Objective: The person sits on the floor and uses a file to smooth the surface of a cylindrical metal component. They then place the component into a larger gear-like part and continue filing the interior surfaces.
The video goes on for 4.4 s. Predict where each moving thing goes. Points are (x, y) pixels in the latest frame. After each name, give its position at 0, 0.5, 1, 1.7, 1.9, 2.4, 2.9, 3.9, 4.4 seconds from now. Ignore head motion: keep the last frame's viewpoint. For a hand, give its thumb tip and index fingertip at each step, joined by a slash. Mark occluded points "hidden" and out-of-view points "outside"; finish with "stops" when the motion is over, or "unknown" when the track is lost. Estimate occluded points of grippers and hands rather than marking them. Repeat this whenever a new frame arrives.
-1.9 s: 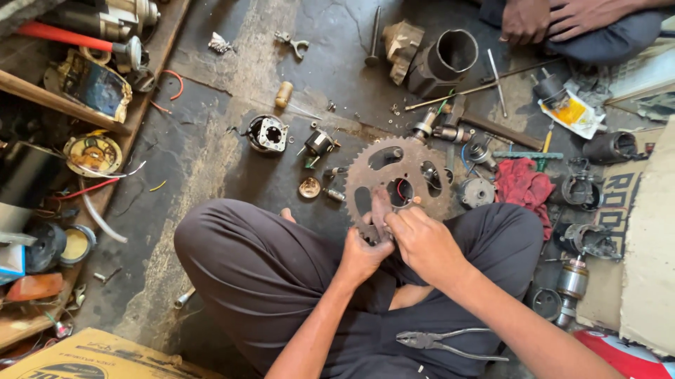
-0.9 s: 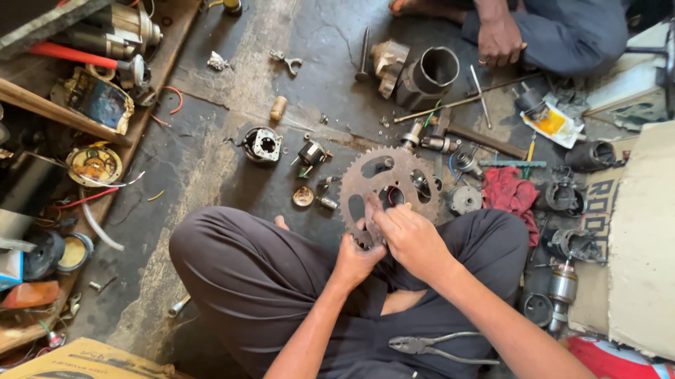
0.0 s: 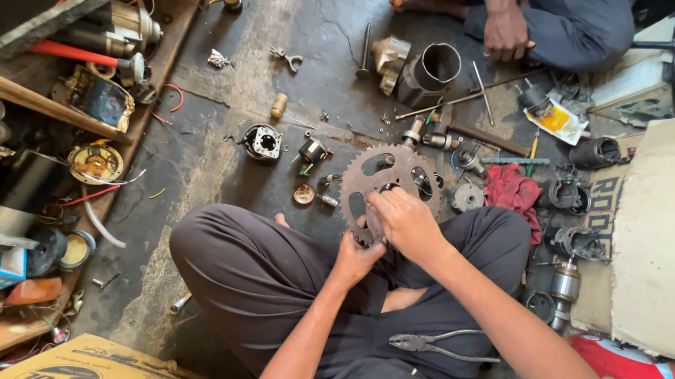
small copper contact bolt: hidden hidden hidden hidden hidden hidden (465, 206) (426, 180) (407, 182)
right hand: (377, 215)/(372, 200) (375, 214)/(370, 199) (375, 209)/(372, 193) (389, 233)/(383, 218) (389, 234)/(378, 210) (472, 232)/(457, 239) (467, 215)/(477, 207) (421, 184)/(425, 174) (404, 188)/(407, 176)

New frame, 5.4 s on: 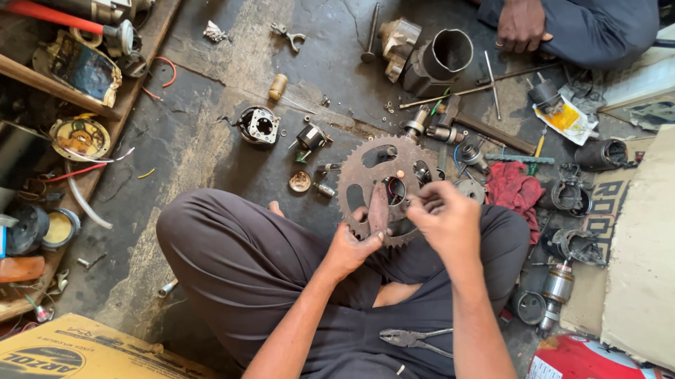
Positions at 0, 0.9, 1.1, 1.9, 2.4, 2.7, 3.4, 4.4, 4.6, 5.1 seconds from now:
small copper contact bolt: (408, 200) (389, 220) hidden hidden hidden hidden (386, 224) (383, 229) (382, 230) hidden
right hand: (414, 202)/(423, 198) (396, 225)/(392, 211) (393, 231)/(386, 211) (393, 222)/(385, 204) (394, 235)/(386, 218) (381, 196)/(383, 190) (393, 230)/(388, 214) (385, 211)/(381, 194) (393, 238)/(388, 223) (391, 226)/(389, 211)

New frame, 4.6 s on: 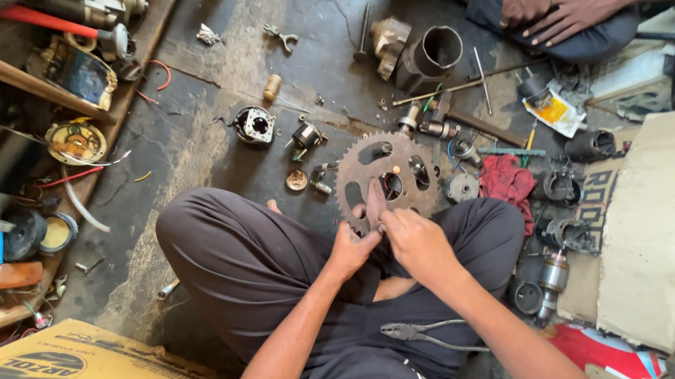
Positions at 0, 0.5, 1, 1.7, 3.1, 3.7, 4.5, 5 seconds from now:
right hand: (390, 233)/(385, 218) (388, 221)/(386, 207) (389, 212)/(383, 192) (390, 234)/(384, 218) (388, 211)/(381, 191) (393, 231)/(385, 214) (385, 224)/(377, 205) (390, 234)/(382, 216)

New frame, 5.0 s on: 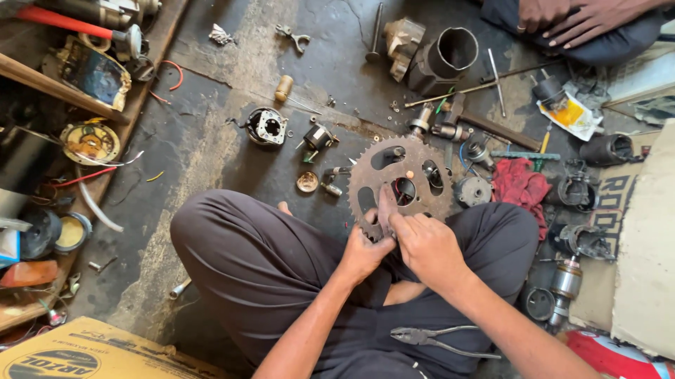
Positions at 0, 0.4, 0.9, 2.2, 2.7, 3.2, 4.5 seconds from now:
right hand: (400, 237)/(392, 219) (398, 228)/(393, 212) (399, 214)/(394, 194) (397, 229)/(387, 198) (398, 236)/(390, 220) (427, 203)/(419, 203) (409, 222)/(403, 215)

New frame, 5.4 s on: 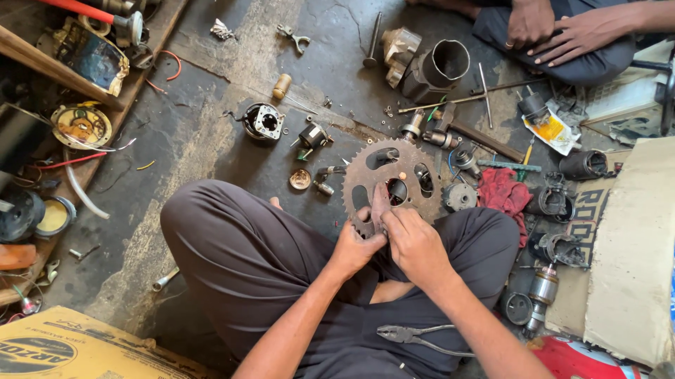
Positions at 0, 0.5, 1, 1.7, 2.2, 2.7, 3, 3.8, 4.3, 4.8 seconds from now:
right hand: (391, 233)/(383, 215) (384, 204)/(381, 191) (379, 202)/(377, 185) (389, 227)/(387, 213) (389, 219)/(387, 207) (386, 207)/(387, 195) (384, 218)/(383, 205) (386, 217)/(384, 202) (382, 203)/(381, 192) (381, 199)/(382, 190)

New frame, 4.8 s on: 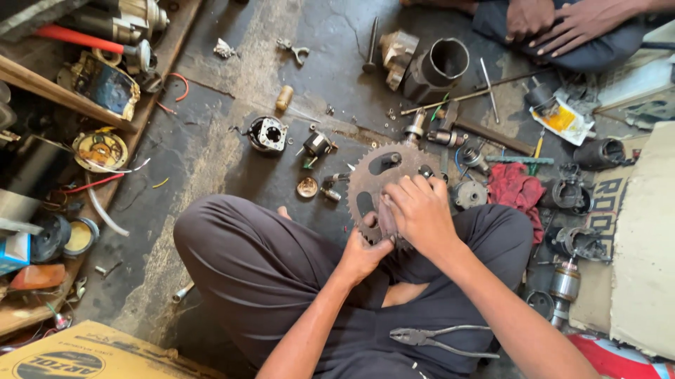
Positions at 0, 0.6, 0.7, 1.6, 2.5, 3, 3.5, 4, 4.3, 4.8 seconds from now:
right hand: (388, 202)/(388, 193) (383, 204)/(379, 191) (384, 210)/(381, 196) (382, 204)/(380, 195) (395, 233)/(389, 221) (392, 233)/(387, 222) (396, 233)/(392, 218) (393, 235)/(389, 223) (382, 196)/(383, 189) (386, 209)/(383, 195)

